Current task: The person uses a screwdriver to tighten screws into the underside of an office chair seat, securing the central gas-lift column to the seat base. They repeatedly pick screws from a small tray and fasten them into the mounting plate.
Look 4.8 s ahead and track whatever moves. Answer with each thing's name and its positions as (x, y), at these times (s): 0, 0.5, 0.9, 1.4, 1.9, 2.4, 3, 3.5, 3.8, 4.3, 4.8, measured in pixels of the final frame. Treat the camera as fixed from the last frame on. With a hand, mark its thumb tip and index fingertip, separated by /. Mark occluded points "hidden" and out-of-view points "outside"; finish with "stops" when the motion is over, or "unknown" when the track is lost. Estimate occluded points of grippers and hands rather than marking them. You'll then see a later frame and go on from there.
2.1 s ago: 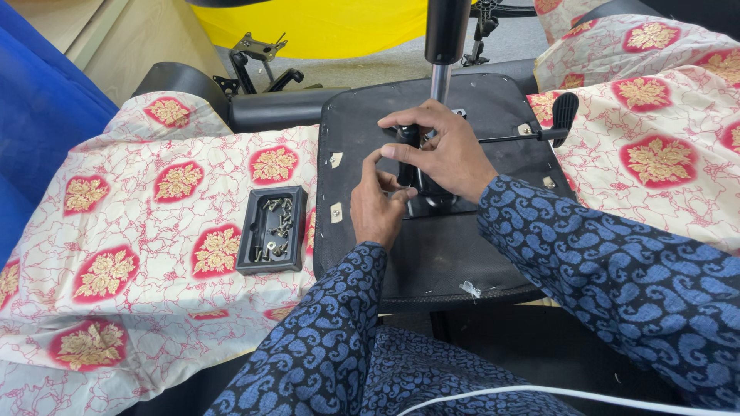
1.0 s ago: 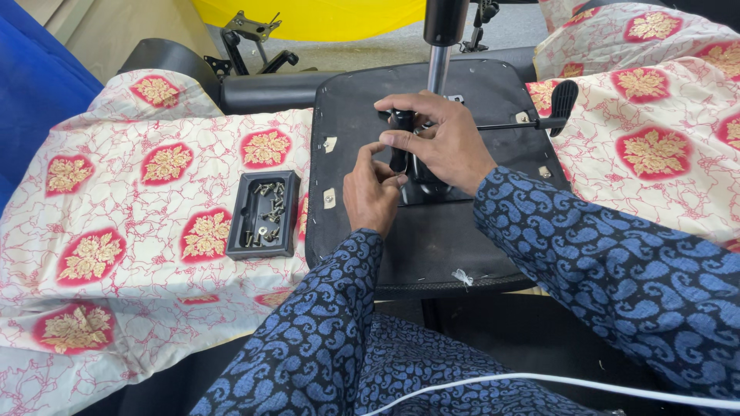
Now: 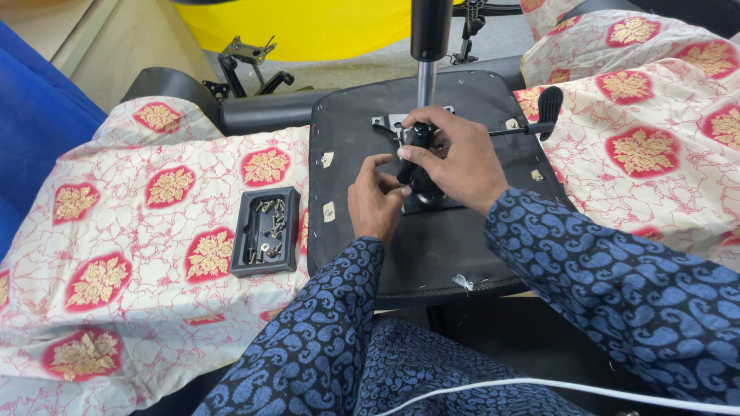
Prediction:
black office chair seat with gas-lift column and base: (434, 199) (434, 199) (434, 199) (455, 172) (450, 176) (449, 178) (445, 180) (445, 178) (446, 177) (443, 174) (469, 148)
black-handled screwdriver: (413, 150) (608, 131) (615, 167) (581, 168) (588, 156) stops
left hand: (407, 188)/(389, 159) (449, 125)/(424, 100) (449, 109)/(415, 82) (478, 24)/(430, 24) (486, 26)/(464, 11) (469, 28)/(453, 19) (459, 11)/outside (454, 10)/outside (453, 10)/outside outside outside
right hand: (403, 152)/(407, 124) (661, 133)/(643, 138) (604, 184)/(621, 201) (579, 193)/(592, 186) (530, 205)/(548, 181) (462, 228)/(460, 271) (530, 197)/(565, 182) (525, 190)/(555, 184) (521, 185)/(548, 183) (529, 167)/(550, 170) (583, 156)/(560, 164)

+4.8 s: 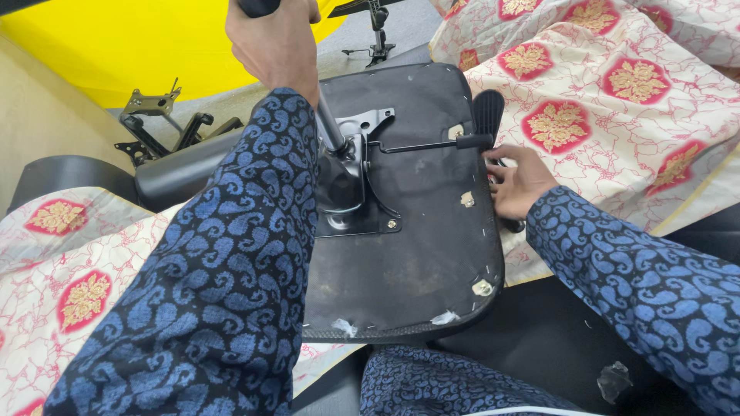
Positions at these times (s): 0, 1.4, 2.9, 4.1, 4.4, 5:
black office chair seat with gas-lift column and base: (353, 194) (346, 184) (354, 197) (344, 207) stops
left hand: outside/(284, 10) (293, 12)/(266, 3) (315, 39)/(290, 24) (307, 113)/(266, 94) (311, 204)/(276, 193) (354, 260)/(319, 227)
right hand: (488, 151)/(472, 159) (476, 184)/(468, 174) (467, 182)/(489, 199) (440, 209)/(449, 174) (424, 229)/(424, 193) (403, 252)/(406, 200)

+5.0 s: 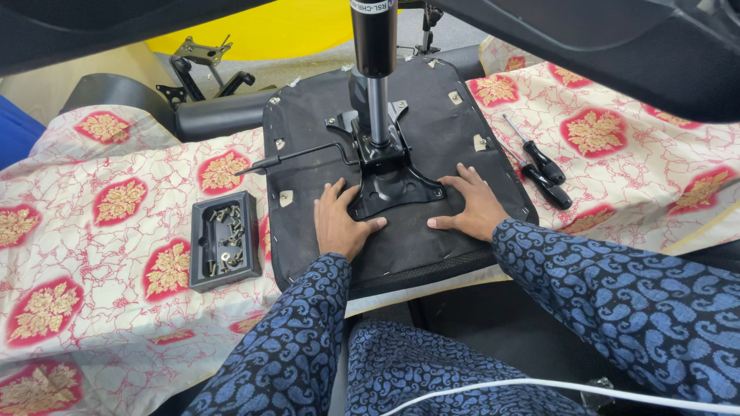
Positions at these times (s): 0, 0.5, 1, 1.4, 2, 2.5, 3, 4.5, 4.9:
small metal screw: hidden hidden hidden hidden hidden hidden (389, 183) (439, 187) (443, 188)
left hand: (384, 223)/(357, 188) (381, 221)/(356, 188) (379, 221)/(352, 189) (270, 235)/(264, 224) (239, 257)/(233, 244) (241, 209)/(240, 205) (388, 178)/(388, 182) (441, 194)/(434, 187) (401, 104)/(346, 87)
right hand: (430, 227)/(441, 181) (432, 227)/(441, 182) (430, 215)/(441, 180) (362, 196)/(362, 184) (284, 251)/(284, 235) (294, 236)/(293, 224) (398, 197)/(400, 182) (447, 174)/(449, 178) (442, 169)/(444, 168)

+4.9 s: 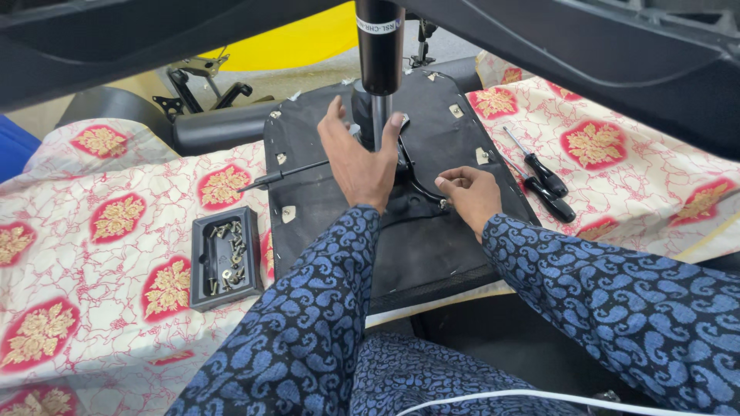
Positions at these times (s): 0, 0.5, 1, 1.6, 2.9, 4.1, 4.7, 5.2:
black-handled screwdriver: (538, 166) (538, 166) (538, 166) (535, 163) (496, 147) (469, 146) (465, 146) (461, 146)
left hand: (397, 117)/(340, 100) (403, 68)/(370, 60) (400, 60)/(355, 51) (388, 87)/(338, 69) (447, 203)/(440, 200) (446, 205)/(438, 202) (441, 205)/(436, 200) (440, 219)/(435, 198)
right hand: (438, 180)/(440, 179) (435, 186)/(440, 181) (496, 171)/(500, 166) (538, 183)/(556, 178) (512, 113)/(518, 111) (455, 129)/(461, 93) (457, 125)/(459, 89) (454, 125)/(455, 94)

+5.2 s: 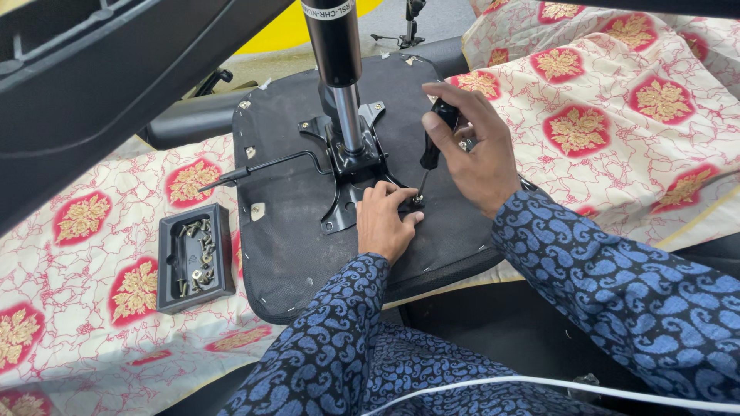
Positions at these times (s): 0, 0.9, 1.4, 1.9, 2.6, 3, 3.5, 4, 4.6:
left hand: (420, 215)/(415, 194) (428, 245)/(414, 194) stops
right hand: (427, 121)/(428, 88) (419, 128)/(419, 98) (421, 121)/(417, 92) (429, 119)/(424, 87) (426, 125)/(427, 93) (430, 121)/(426, 92) (431, 120)/(431, 82) (446, 108)/(437, 70) (446, 107)/(443, 74)

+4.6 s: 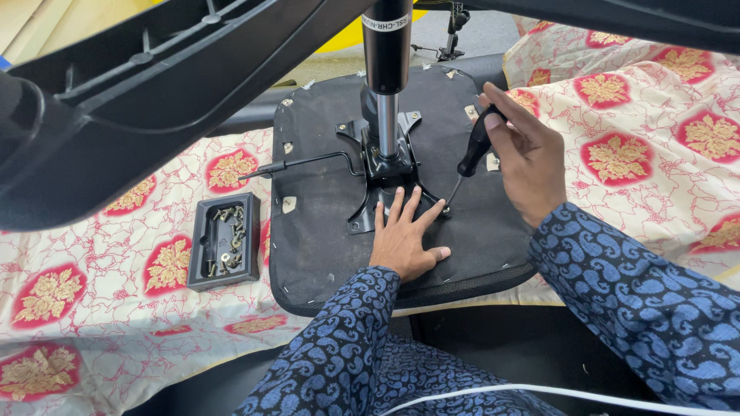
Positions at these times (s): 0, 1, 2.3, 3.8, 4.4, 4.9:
right hand: (486, 120)/(486, 88) (496, 116)/(492, 82) (482, 124)/(479, 105) (479, 124)/(476, 102) (487, 119)/(479, 89) (489, 129)/(486, 92)

